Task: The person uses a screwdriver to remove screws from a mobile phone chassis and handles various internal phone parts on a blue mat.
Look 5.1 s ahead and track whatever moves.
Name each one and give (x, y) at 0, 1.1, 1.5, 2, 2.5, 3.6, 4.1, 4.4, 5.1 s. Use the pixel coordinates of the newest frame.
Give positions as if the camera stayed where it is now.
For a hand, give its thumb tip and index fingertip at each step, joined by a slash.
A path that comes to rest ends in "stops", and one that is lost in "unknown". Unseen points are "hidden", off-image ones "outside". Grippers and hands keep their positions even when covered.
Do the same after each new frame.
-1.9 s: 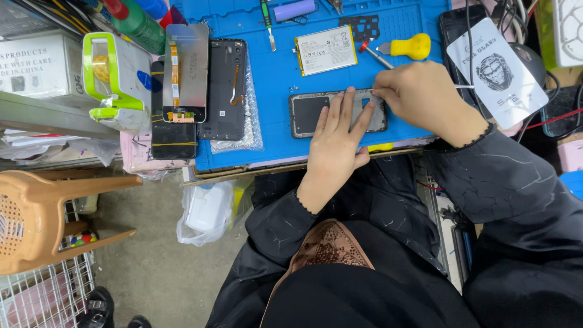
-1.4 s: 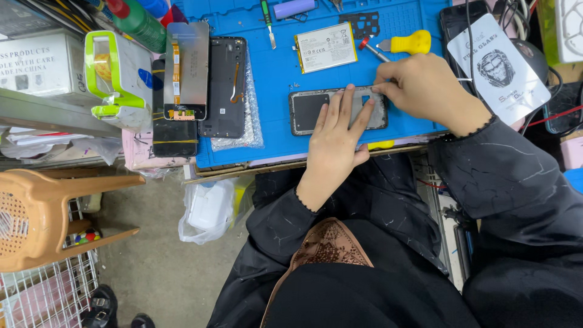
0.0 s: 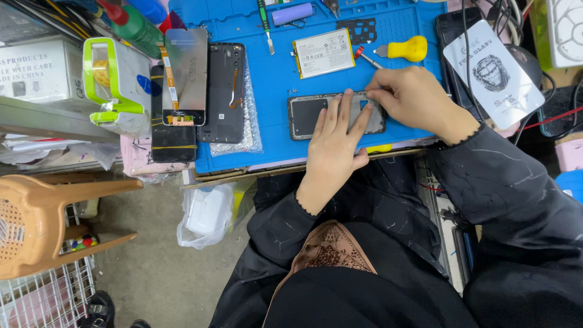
thin silver metal tool: (407, 92) (414, 90) (414, 91) (413, 92) (444, 66) (433, 95) (435, 104) (433, 104) (427, 109)
left hand: (363, 151)/(370, 104) (365, 153)/(372, 105) (364, 153)/(372, 104) (364, 154)/(372, 106) (377, 145)/(366, 99) (366, 83)/(373, 71) (381, 136)/(383, 105) stops
right hand: (371, 95)/(373, 93) (380, 93)/(377, 88) (377, 94)/(373, 90) (383, 97)/(374, 90) (410, 59)/(404, 49) (404, 89)/(403, 81) (406, 99)/(399, 89) (405, 97)/(397, 89) (396, 95)/(392, 93)

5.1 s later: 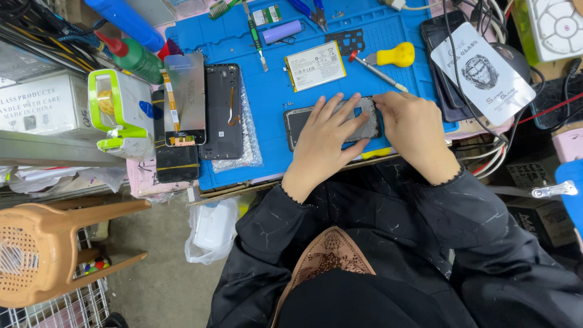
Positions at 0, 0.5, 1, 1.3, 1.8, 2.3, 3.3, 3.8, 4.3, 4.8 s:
thin silver metal tool: (412, 114) hidden hidden hidden hidden (413, 101) (415, 94) (413, 95) stops

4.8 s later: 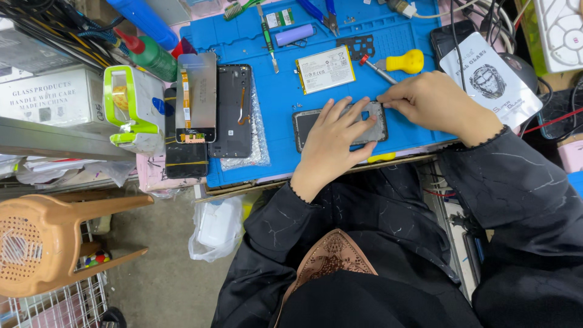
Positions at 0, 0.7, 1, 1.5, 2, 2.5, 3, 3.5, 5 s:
thin silver metal tool: (419, 100) (418, 101) (418, 98) (416, 99) (417, 102) (416, 97) (410, 116) (424, 116) (401, 100)
left hand: (374, 145)/(374, 119) (373, 146)/(373, 119) (375, 146)/(373, 120) (374, 146)/(372, 119) (373, 147)/(373, 120) (374, 146)/(373, 120) (360, 128)/(365, 114) (355, 129)/(345, 95) (356, 132)/(345, 99)
right hand: (390, 106)/(384, 99) (388, 106)/(383, 100) (390, 105)/(384, 100) (390, 107)/(383, 99) (386, 106)/(381, 100) (386, 101)/(379, 96) (380, 126)/(379, 116) (392, 116)/(391, 109) (370, 105)/(370, 101)

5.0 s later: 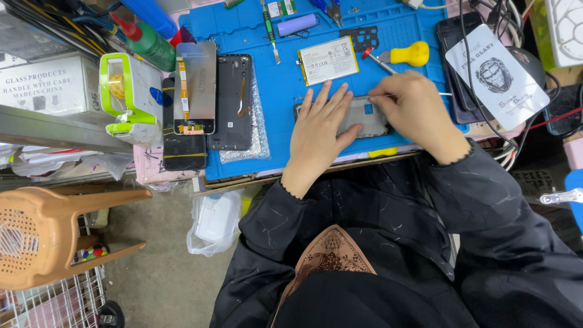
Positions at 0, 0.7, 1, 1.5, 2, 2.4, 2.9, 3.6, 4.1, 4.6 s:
grey phone chassis: (343, 119) (343, 119) (343, 119) (343, 119) (341, 112) (351, 129) (359, 136) stops
thin silver metal tool: (407, 96) (410, 97) (410, 97) (427, 97) (425, 131) (418, 128) (417, 112) (418, 109) (415, 108) (408, 104)
left hand: (360, 127)/(349, 94) (361, 128)/(350, 93) (361, 128)/(349, 94) (362, 128)/(345, 85) (367, 131)/(352, 100) (374, 143)/(353, 112) (381, 144)/(362, 107) stops
right hand: (375, 100)/(375, 96) (378, 103)/(379, 99) (378, 101)/(379, 98) (394, 101)/(394, 94) (406, 118)/(402, 104) (393, 115)/(389, 102) (396, 104)/(386, 93) (399, 103)/(389, 90) (395, 100)/(385, 91) (384, 99)/(370, 87)

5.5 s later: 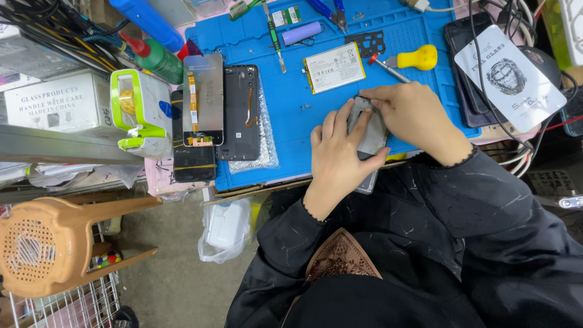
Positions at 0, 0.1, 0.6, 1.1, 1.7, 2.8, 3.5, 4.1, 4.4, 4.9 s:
thin silver metal tool: (401, 107) (401, 106) (403, 87) (400, 80) (403, 87) (404, 91) (414, 136) (410, 100) (401, 99) (399, 99)
left hand: (385, 153)/(366, 113) (384, 154)/(367, 113) (384, 155)/(367, 116) (384, 156)/(366, 115) (384, 155)/(366, 115) (382, 153)/(365, 114) (364, 144)/(367, 130) (369, 139)/(359, 111) (375, 141)/(362, 114) (375, 142)/(362, 113)
right hand: (377, 102)/(366, 95) (376, 103)/(366, 95) (373, 97)/(363, 93) (369, 96)/(363, 94) (376, 96)/(366, 92) (380, 96)/(357, 85) (383, 139)/(373, 133) (382, 99)/(374, 89) (377, 101)/(367, 92) (375, 99)/(366, 92)

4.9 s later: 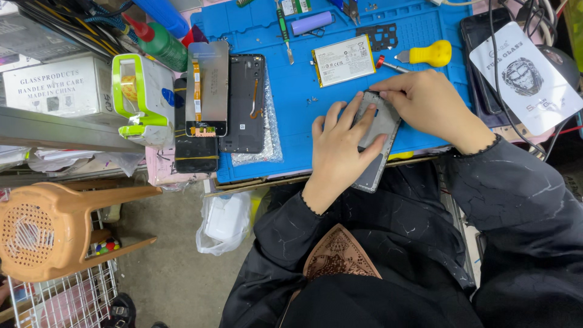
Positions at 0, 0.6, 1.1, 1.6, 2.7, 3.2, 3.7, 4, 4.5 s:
thin silver metal tool: (410, 96) (412, 80) (414, 80) (420, 95) (421, 98) (417, 94) (418, 96) (408, 97) (417, 94)
left hand: (383, 139)/(371, 109) (381, 140)/(370, 109) (379, 137)/(372, 109) (368, 94)/(367, 91) (379, 122)/(374, 95) (381, 133)/(374, 110) stops
right hand: (385, 95)/(376, 87) (384, 90)/(374, 86) (388, 89)/(379, 84) (393, 96)/(389, 90) (393, 95)/(384, 88) (389, 93)/(382, 86) (390, 92)/(382, 85) (384, 91)/(374, 84) (393, 90)/(384, 84)

